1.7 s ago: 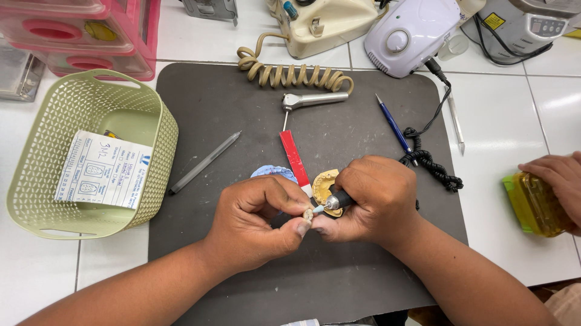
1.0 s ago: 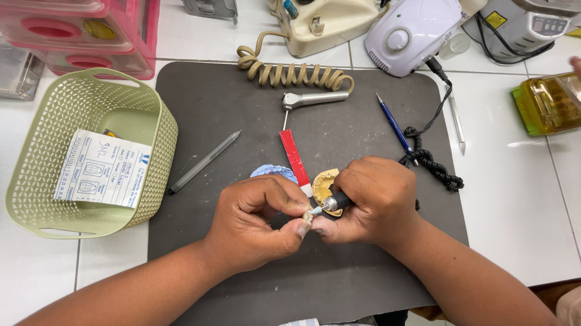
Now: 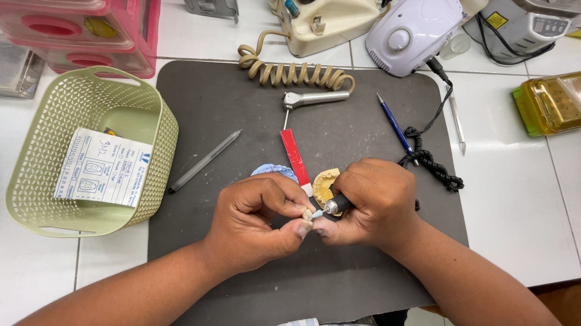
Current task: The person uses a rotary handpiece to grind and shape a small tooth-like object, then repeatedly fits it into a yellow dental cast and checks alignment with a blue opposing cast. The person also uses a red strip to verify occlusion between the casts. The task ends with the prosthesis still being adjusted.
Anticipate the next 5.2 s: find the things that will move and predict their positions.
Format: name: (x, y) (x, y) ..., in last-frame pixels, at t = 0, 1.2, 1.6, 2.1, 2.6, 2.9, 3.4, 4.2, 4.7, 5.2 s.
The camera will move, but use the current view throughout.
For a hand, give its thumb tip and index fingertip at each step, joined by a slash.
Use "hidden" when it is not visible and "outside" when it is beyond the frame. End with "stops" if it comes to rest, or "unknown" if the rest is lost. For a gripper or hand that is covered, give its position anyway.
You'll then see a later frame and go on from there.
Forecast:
left hand: (304, 227)/(289, 222) (307, 229)/(287, 225) (306, 228)/(285, 223) (306, 229)/(283, 226) (307, 229)/(288, 225) (308, 228)/(305, 214) (309, 230)/(304, 220) stops

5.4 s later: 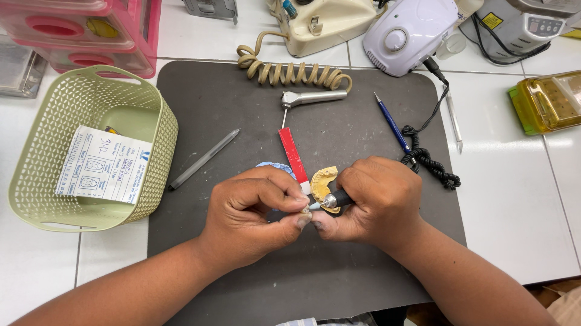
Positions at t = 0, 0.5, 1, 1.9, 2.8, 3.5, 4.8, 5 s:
black rotary handpiece: (339, 198) (345, 196) (338, 199) (357, 197) (355, 199) (352, 200) (339, 205) (340, 203)
left hand: (304, 223)/(298, 214) (306, 222)/(299, 213) (304, 222)/(300, 213) (301, 210)/(315, 197) (304, 215)/(311, 197) (306, 220)/(305, 204) (306, 227)/(298, 219) (306, 228)/(300, 220)
right hand: (305, 216)/(348, 193) (306, 214)/(351, 193) (305, 214)/(348, 193) (314, 217)/(364, 195) (316, 213)/(360, 197) (315, 214)/(358, 196) (302, 234)/(348, 198) (302, 234)/(349, 196)

